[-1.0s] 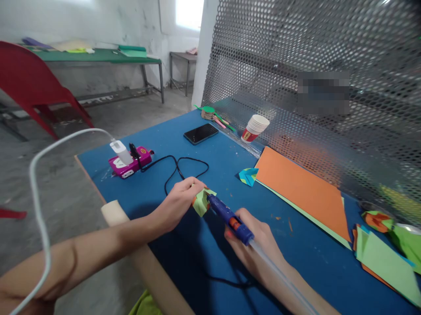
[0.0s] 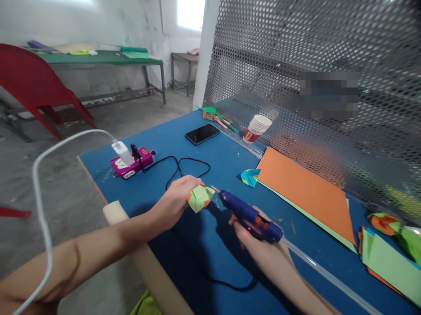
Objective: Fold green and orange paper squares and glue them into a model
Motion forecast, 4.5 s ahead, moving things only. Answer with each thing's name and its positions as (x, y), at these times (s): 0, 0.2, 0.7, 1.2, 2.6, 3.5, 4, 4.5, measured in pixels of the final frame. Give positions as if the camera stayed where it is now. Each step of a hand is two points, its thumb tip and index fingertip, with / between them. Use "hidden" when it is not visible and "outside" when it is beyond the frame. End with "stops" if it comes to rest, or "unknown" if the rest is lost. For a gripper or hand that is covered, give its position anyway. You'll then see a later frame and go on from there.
blue hot glue gun: (250, 216) (257, 211) (254, 209) (256, 208) (251, 193) (241, 198) (246, 196) (239, 198)
green and orange folded paper model: (200, 198) (200, 198) (199, 198) (200, 199) (210, 207) (216, 220) (217, 216) (218, 219)
left hand: (204, 180)/(206, 189) (205, 179)/(205, 188) (207, 180)/(204, 188) (209, 185)/(205, 189) (208, 196)/(212, 195) (213, 203)/(213, 207) (212, 203)/(210, 206) (216, 207)/(215, 207)
right hand: (235, 221)/(234, 224) (238, 215)/(234, 220) (244, 226)/(241, 231) (246, 224)/(243, 225) (228, 199)/(229, 191) (220, 200)/(222, 201) (224, 198)/(222, 196) (220, 204)/(221, 200)

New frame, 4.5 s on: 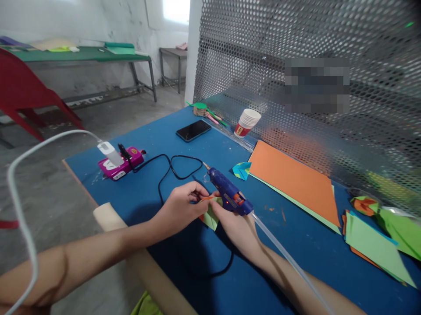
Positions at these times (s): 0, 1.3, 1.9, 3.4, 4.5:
blue hot glue gun: (230, 192) (241, 185) (256, 210) (232, 214) (234, 213)
green and orange folded paper model: (210, 214) (201, 195) (200, 193) (203, 199) (203, 198)
left hand: (207, 202)/(206, 202) (205, 186)/(209, 187) (203, 187)/(203, 190) (203, 195)/(208, 192) (203, 197)/(208, 191)
right hand: (211, 198)/(213, 195) (222, 188)/(222, 186) (231, 211)/(232, 208) (227, 219)/(226, 220) (228, 217)/(232, 224)

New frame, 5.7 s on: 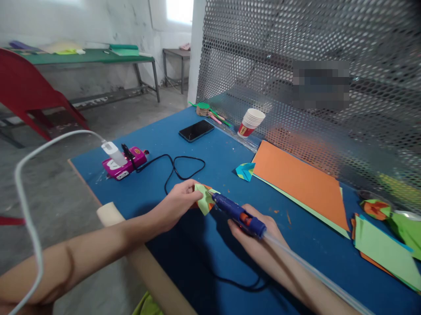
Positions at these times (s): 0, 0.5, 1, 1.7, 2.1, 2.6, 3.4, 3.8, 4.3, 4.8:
blue hot glue gun: (240, 216) (256, 209) (282, 188) (245, 194) (242, 196) (244, 201) (245, 203) stops
green and orange folded paper model: (205, 199) (205, 199) (208, 205) (215, 215) (215, 216) (216, 218) (214, 218) (214, 220) (214, 222) (216, 222)
left hand: (204, 198)/(211, 191) (203, 198)/(213, 193) (206, 198)/(213, 200) (218, 204)/(221, 214) (218, 204)/(222, 213) (216, 212)/(219, 214) (217, 207)/(217, 211) (218, 211)/(219, 213) (213, 208)/(216, 213) (214, 212)/(215, 216)
right hand: (232, 220)/(238, 228) (235, 218)/(239, 234) (257, 191)/(259, 193) (227, 199)/(224, 202) (225, 202)/(223, 205) (224, 203)/(226, 206) (224, 205)/(227, 206) (224, 207)/(227, 206) stops

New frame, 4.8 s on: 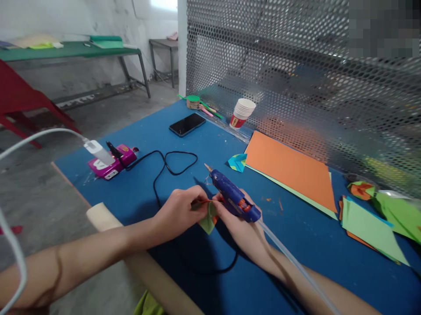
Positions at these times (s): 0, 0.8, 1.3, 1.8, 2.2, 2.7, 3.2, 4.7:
blue hot glue gun: (235, 196) (238, 188) (245, 185) (248, 194) (249, 194) (240, 190) (241, 190) (221, 214)
green and orange folded paper model: (208, 215) (207, 198) (205, 200) (191, 188) (187, 187) (196, 192) (198, 199) (195, 194)
left hand: (206, 206)/(207, 209) (200, 197)/(195, 193) (204, 201)/(209, 199) (194, 185)/(200, 176) (192, 180)/(194, 181) (198, 176)/(205, 174) (199, 193)/(203, 188) (198, 179)/(198, 182)
right hand: (215, 201)/(218, 198) (219, 193)/(220, 191) (225, 190)/(225, 187) (227, 196)/(227, 193) (227, 196)/(227, 194) (222, 197)/(218, 186) (223, 196)/(216, 190) (222, 225)/(219, 220)

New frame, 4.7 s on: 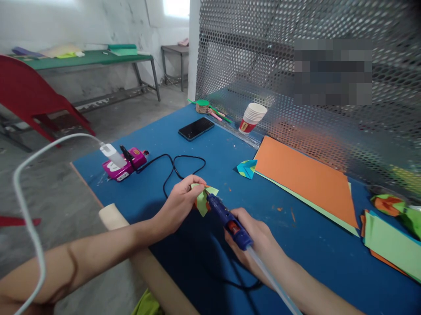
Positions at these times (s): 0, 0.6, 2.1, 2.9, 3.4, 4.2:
blue hot glue gun: (230, 222) (229, 221) (230, 220) (231, 221) (238, 219) (259, 194)
right hand: (231, 234)/(228, 228) (228, 229)/(227, 227) (232, 230)/(234, 231) (234, 230)/(235, 232) (233, 228)/(239, 232) (251, 208)/(254, 219)

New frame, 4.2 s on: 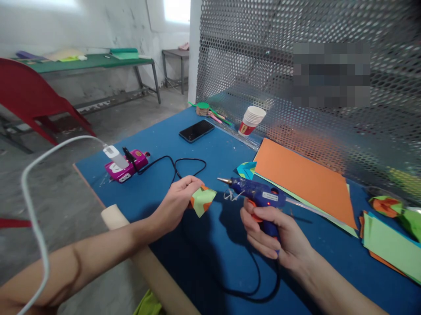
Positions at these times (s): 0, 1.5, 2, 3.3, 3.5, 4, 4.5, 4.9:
blue hot glue gun: (259, 194) (247, 198) (244, 200) (236, 167) (225, 157) (225, 159) stops
green and orange folded paper model: (203, 199) (212, 211) (213, 218) (191, 195) (192, 197) (198, 206) (206, 217) (210, 223)
left hand: (203, 181)/(204, 189) (214, 201)/(214, 203) (217, 210)/(220, 212) (192, 181)/(188, 180) (193, 183)/(189, 182) (199, 193)/(198, 193) (207, 206)/(208, 206) (213, 209)/(215, 212)
right hand: (252, 208)/(254, 219) (226, 204)/(223, 205) (223, 206)/(225, 204) (227, 171)/(227, 173) (220, 159)/(221, 161) unknown

